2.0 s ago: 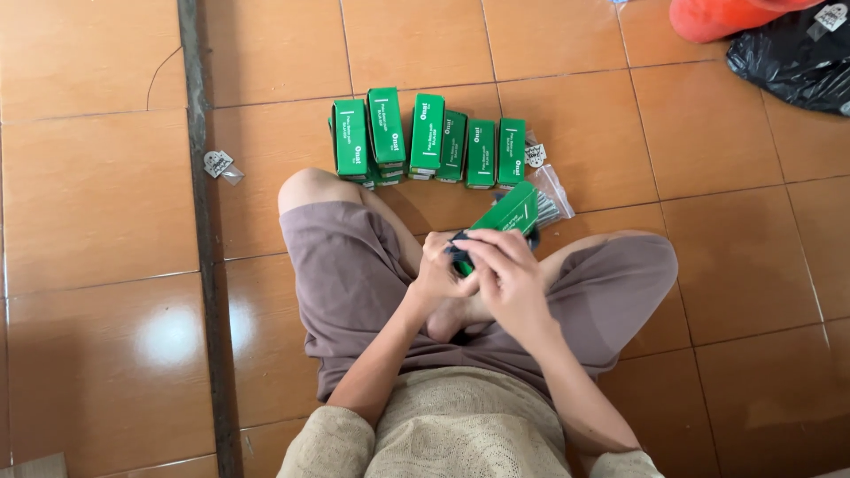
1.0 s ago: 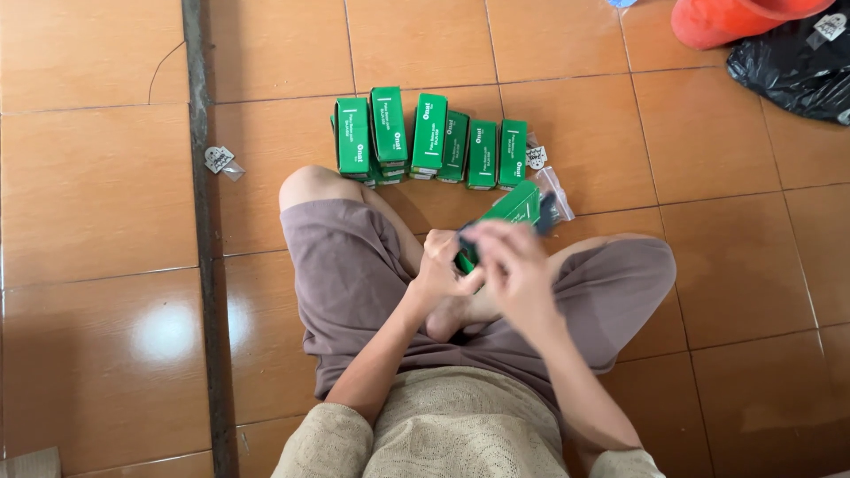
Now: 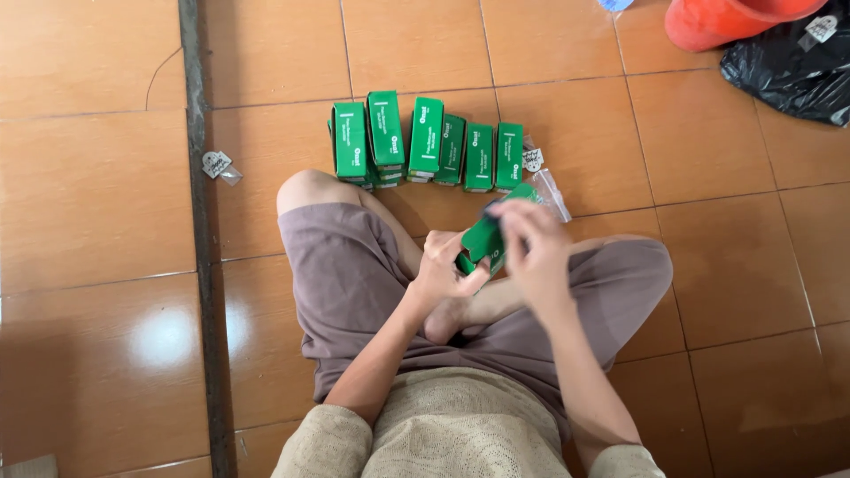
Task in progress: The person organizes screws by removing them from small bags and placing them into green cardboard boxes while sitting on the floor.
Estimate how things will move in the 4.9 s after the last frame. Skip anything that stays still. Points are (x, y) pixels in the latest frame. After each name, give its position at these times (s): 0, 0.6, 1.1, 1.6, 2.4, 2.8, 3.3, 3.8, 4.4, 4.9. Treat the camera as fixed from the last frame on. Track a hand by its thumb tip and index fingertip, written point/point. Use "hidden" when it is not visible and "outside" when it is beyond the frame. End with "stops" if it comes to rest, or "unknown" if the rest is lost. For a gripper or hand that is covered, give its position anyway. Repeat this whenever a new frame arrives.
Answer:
green cardboard box: (493, 234) (505, 218) (493, 232) (491, 235) (501, 216) (502, 218) (492, 238) (495, 242) (503, 221) (496, 239)
dark blue cloth: (493, 212) (466, 242) (478, 224) (494, 207) (465, 232) (465, 241) (484, 218) (498, 213) (472, 234) (503, 207)
right hand: (506, 216)/(491, 218) (480, 241)/(463, 237) (493, 226)/(475, 228) (511, 206)/(492, 206) (482, 228)/(465, 220) (479, 238)/(459, 234) (497, 221)/(476, 223) (511, 216)/(497, 214) (485, 235)/(471, 235) (516, 212)/(501, 211)

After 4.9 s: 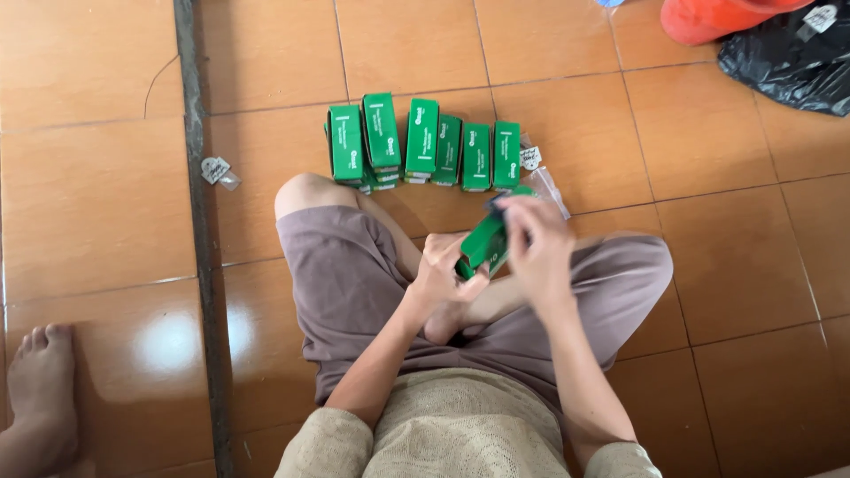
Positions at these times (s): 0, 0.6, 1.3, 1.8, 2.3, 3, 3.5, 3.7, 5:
dark blue cloth: (498, 206) (519, 199) (505, 203) (516, 198) (526, 199) (514, 204) (526, 193) (475, 223) (461, 250)
right hand: (511, 210)/(496, 209) (533, 197)/(519, 190) (520, 206)/(501, 204) (526, 199)/(514, 193) (539, 197)/(525, 192) (528, 206)/(512, 199) (542, 191)/(527, 186) (497, 225)/(477, 222) (476, 248)/(461, 245)

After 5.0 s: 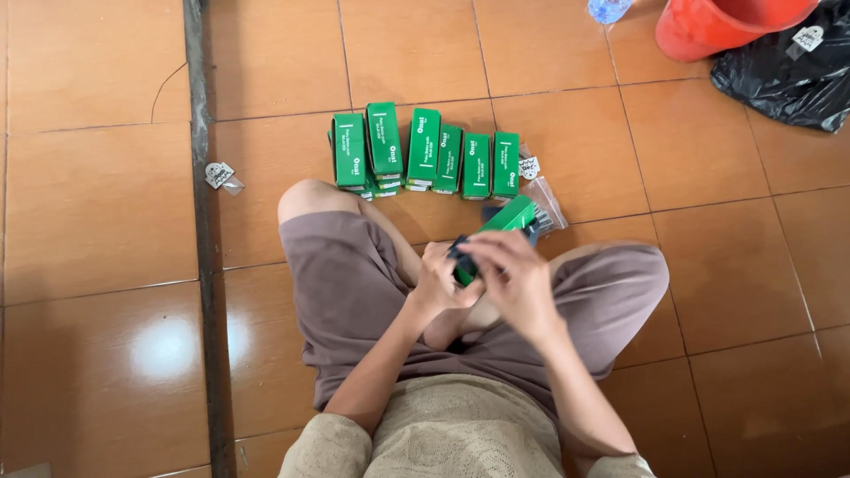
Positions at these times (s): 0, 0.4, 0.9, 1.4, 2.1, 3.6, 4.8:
green cardboard box: (501, 231) (492, 243) (489, 245) (491, 244) (496, 226) (489, 237) (494, 232)
dark blue cloth: (461, 254) (487, 222) (497, 213) (508, 204) (453, 253) (474, 229) (457, 243)
right hand: (476, 252)/(461, 249) (501, 224)/(489, 227) (512, 209)/(501, 217) (519, 202)/(506, 203) (465, 252)/(456, 249) (486, 226)/(478, 231) (475, 245)/(457, 233)

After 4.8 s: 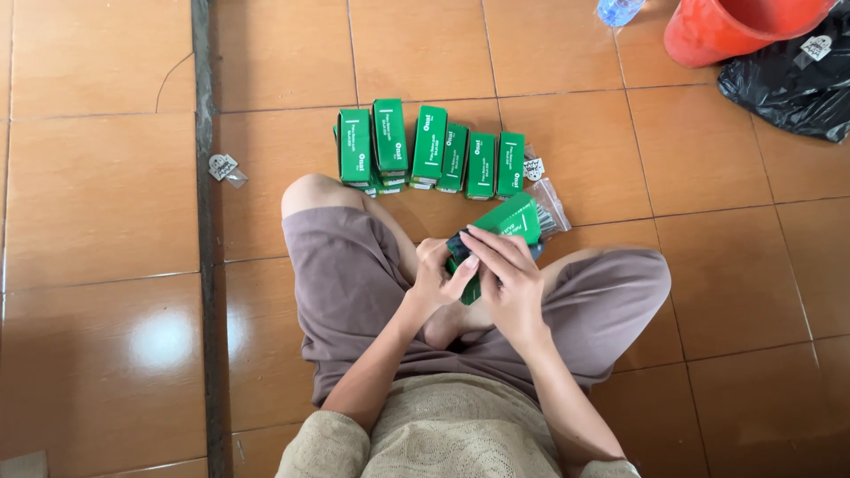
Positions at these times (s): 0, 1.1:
dark blue cloth: (460, 244) (488, 217)
left hand: (474, 256)/(462, 269) (436, 230)/(442, 254)
right hand: (478, 247)/(460, 235) (500, 231)/(493, 210)

